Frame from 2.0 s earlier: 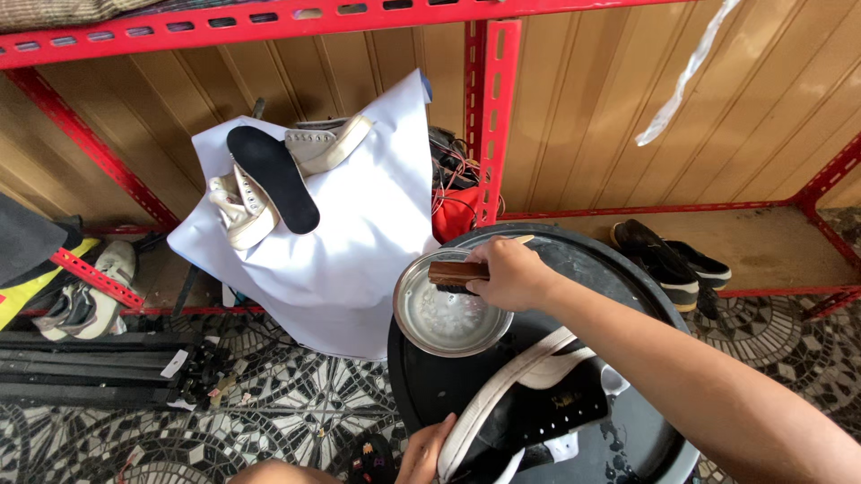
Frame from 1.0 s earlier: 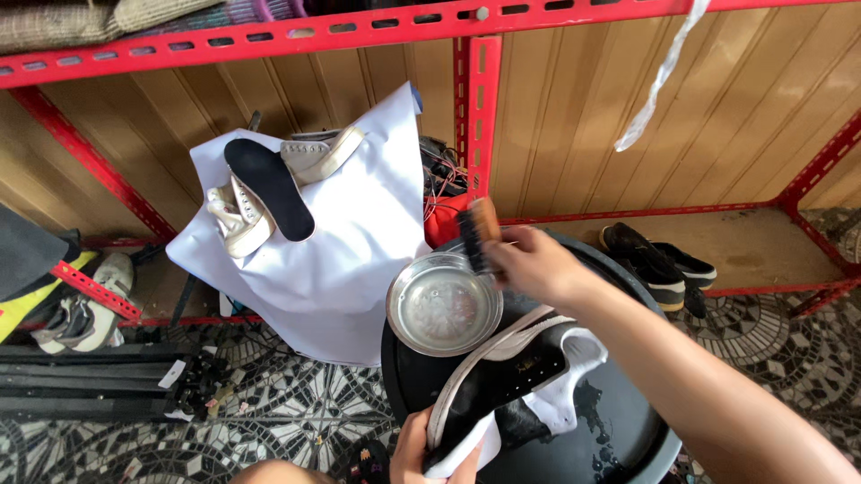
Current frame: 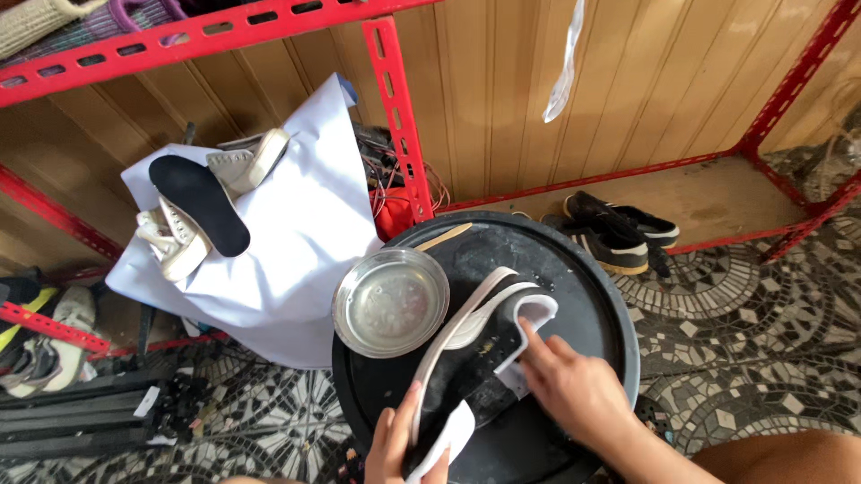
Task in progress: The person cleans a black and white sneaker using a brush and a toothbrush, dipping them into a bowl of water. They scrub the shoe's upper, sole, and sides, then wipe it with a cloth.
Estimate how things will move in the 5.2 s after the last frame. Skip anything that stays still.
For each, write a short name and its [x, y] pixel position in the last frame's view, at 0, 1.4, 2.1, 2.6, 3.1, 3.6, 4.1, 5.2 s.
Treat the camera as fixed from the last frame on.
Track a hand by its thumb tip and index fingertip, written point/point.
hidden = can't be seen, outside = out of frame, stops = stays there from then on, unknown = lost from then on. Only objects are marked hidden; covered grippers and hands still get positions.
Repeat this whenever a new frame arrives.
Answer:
black and white sneaker: [478, 366] [471, 365] [478, 368] [463, 361] [458, 360] [461, 360] [460, 358] [467, 357]
wooden shoe brush: [533, 347] [530, 343] [492, 406] [491, 391] [512, 363] [528, 334] [516, 357] [505, 378]
left hand: [434, 438]/[416, 387] [440, 445]/[410, 390] [439, 442]/[413, 389] [416, 432]/[396, 379] stops
right hand: [523, 368]/[524, 320] [530, 368]/[516, 317] [506, 426]/[479, 406] [505, 418]/[479, 379] [534, 385]/[501, 331] [530, 359]/[519, 313] [523, 377]/[506, 342] [516, 405]/[497, 355]

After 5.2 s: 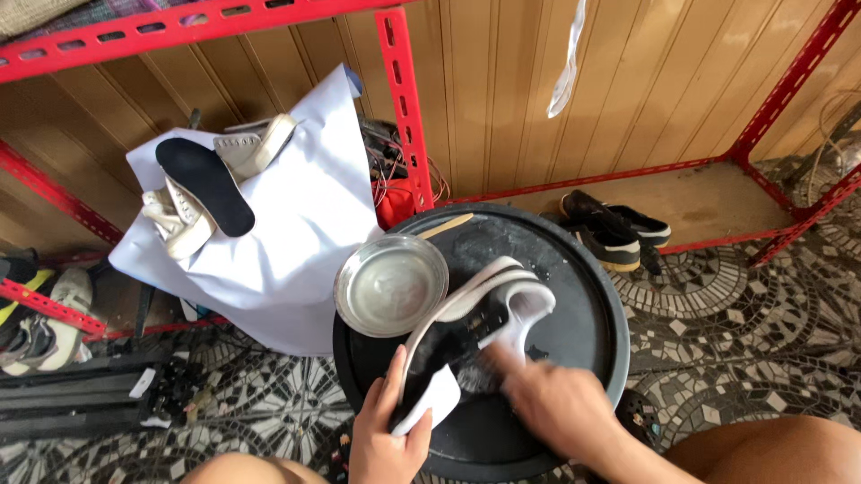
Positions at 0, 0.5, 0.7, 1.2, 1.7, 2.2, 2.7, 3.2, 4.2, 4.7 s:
wooden shoe brush: [502, 360] [482, 375] [473, 377] [519, 321] [524, 320] [502, 350] [505, 354] [479, 376] [488, 367] [524, 318]
left hand: [419, 404]/[399, 351] [426, 412]/[400, 355] [422, 411]/[396, 355] [421, 412]/[397, 355] [421, 409]/[399, 353] [428, 411]/[401, 354] [434, 411]/[405, 354] stops
right hand: [512, 386]/[495, 339] [504, 400]/[471, 362] [493, 412]/[466, 362] [537, 352]/[512, 300] [528, 344]/[517, 295] [507, 366]/[502, 343] [504, 370]/[499, 342] [494, 401]/[462, 362] [496, 395]/[480, 357] [520, 341]/[512, 295]

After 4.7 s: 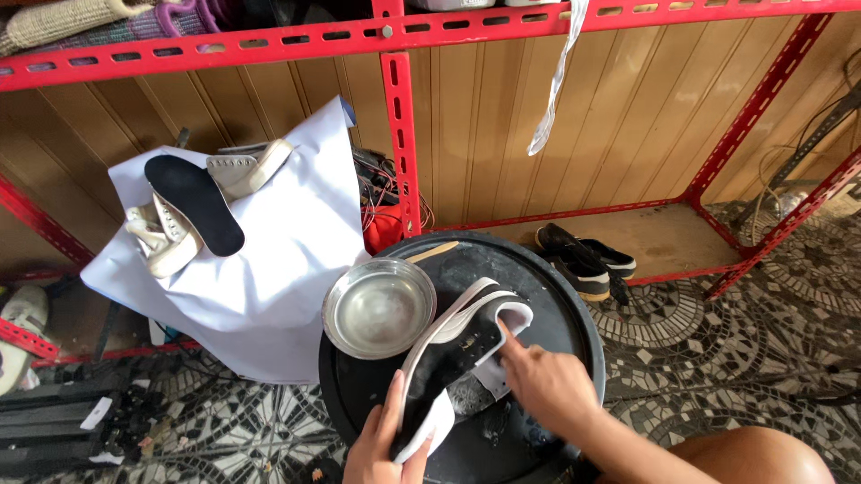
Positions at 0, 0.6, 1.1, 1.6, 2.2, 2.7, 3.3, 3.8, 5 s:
black and white sneaker: [457, 358] [461, 358] [458, 362] [456, 357] [461, 360] [462, 357] [480, 346] [500, 302] [500, 318]
wooden shoe brush: [510, 342] [507, 365] [515, 348] [485, 380] [517, 356] [477, 400] [637, 316] [574, 338] [579, 335]
left hand: [426, 433]/[396, 375] [430, 433]/[398, 377] [420, 437]/[394, 378] [422, 434]/[392, 375] [426, 437]/[398, 374] [433, 433]/[397, 378] [435, 358]/[416, 307] [523, 316]/[451, 240] [525, 354]/[439, 285]
right hand: [506, 364]/[498, 319] [510, 382]/[497, 350] [517, 364]/[503, 329] [502, 402]/[475, 374] [515, 370]/[505, 341] [500, 426]/[463, 388] [591, 355]/[596, 336] [535, 346]/[559, 337] [536, 340]/[566, 341]

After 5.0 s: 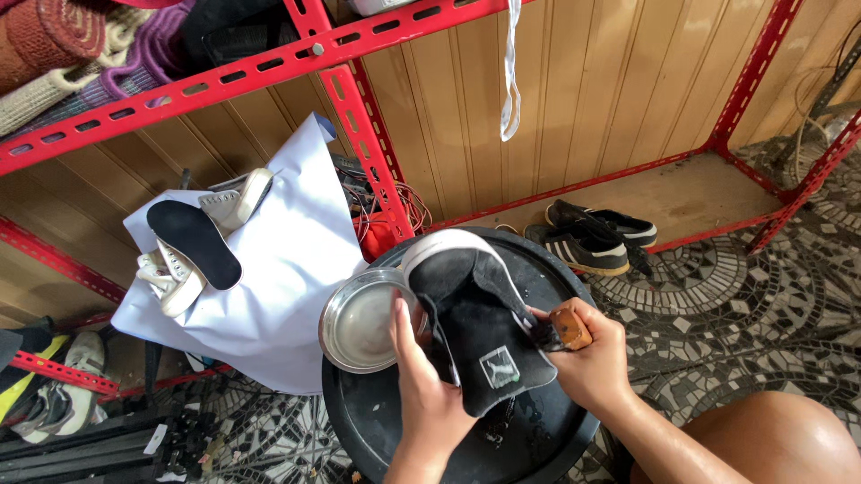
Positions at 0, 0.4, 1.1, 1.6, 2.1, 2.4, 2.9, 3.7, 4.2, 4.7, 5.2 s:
black and white sneaker: [474, 323] [447, 338] [391, 373] [390, 394] [382, 381] [406, 388] [359, 374] [348, 366] [339, 363] [358, 380] [360, 382]
wooden shoe brush: [562, 329] [550, 345] [503, 287] [482, 279] [466, 281] [453, 282] [427, 285] stops
wooden toothbrush: [421, 255] [421, 255] [421, 255] [421, 255] [421, 255] [407, 255] [387, 286] [406, 284] [492, 361] [466, 401] [479, 403]
left hand: [496, 360]/[396, 301] [428, 337]/[390, 298] [361, 380]/[328, 341] [332, 389]/[340, 365] [362, 393]/[337, 360] [354, 393]/[356, 372] [321, 381]/[284, 363] [319, 361]/[283, 339] [321, 361]/[282, 334] [355, 386]/[306, 352] [360, 390]/[309, 355]
right hand: [523, 338]/[552, 335] [520, 359]/[540, 349] [540, 298]/[542, 306] [512, 301]/[526, 294] [422, 264]/[419, 257] [434, 254]/[442, 248] [417, 286]/[402, 281] [439, 283]/[427, 285] [550, 382]/[530, 366] [509, 430]/[496, 405] [529, 439]/[507, 405]

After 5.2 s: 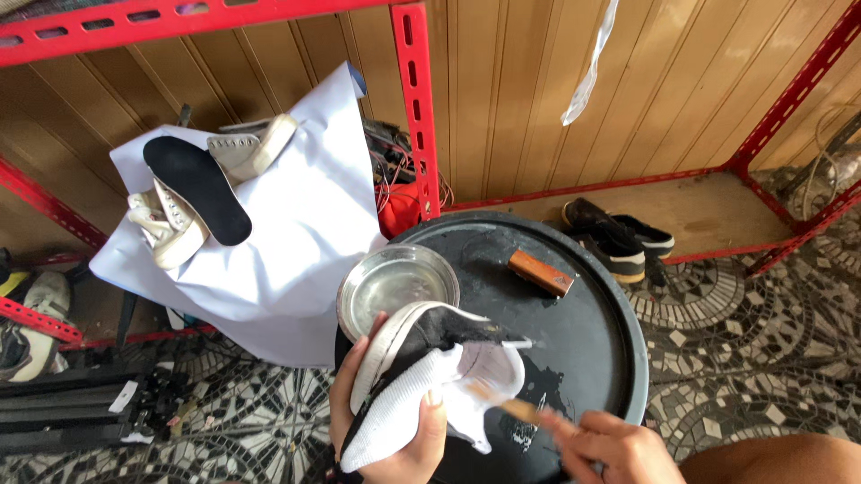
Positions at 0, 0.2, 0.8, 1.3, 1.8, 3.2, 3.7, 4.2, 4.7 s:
black and white sneaker: [425, 380] [431, 373] [462, 380] [464, 377] [474, 379] [482, 375] [485, 366] [484, 367] [490, 374]
wooden toothbrush: [514, 406] [514, 405] [539, 371] [540, 382] [543, 386] [560, 369] [549, 369] [540, 382] [543, 403]
left hand: [427, 391]/[363, 341] [440, 387]/[367, 336] [467, 402]/[407, 347] [459, 382]/[408, 337] [480, 386]/[425, 343] [453, 375]/[431, 341] [443, 375]/[435, 335] [456, 372]/[434, 335] [457, 383]/[439, 346]
right hand: [561, 449]/[540, 411] [568, 448]/[542, 411] [596, 417]/[557, 371] [576, 418]/[550, 378] [564, 410]/[538, 387] [575, 390]/[555, 366] [565, 392]/[575, 412] [558, 408]/[533, 385] [577, 440]/[530, 391]

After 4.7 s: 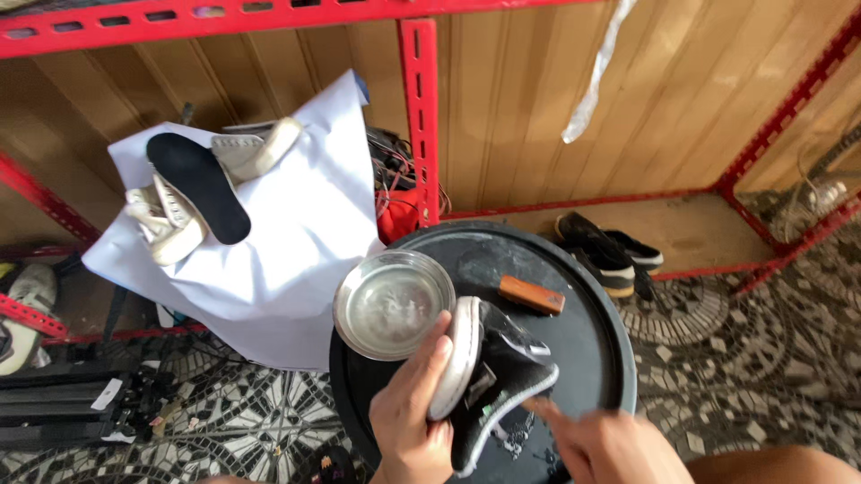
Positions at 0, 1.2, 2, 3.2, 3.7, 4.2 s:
black and white sneaker: [488, 372] [463, 346] [473, 338] hidden [499, 370] [516, 401]
wooden toothbrush: [537, 406] [527, 415] [526, 396] [410, 285] [405, 288] [395, 291]
left hand: [456, 380]/[441, 343] [451, 351]/[413, 309] [459, 338]/[430, 292] unknown
right hand: [568, 446]/[523, 396] [576, 462]/[541, 431] [554, 460]/[539, 407] [434, 291]/[423, 281] [433, 294]/[421, 283] [427, 296]/[414, 286]

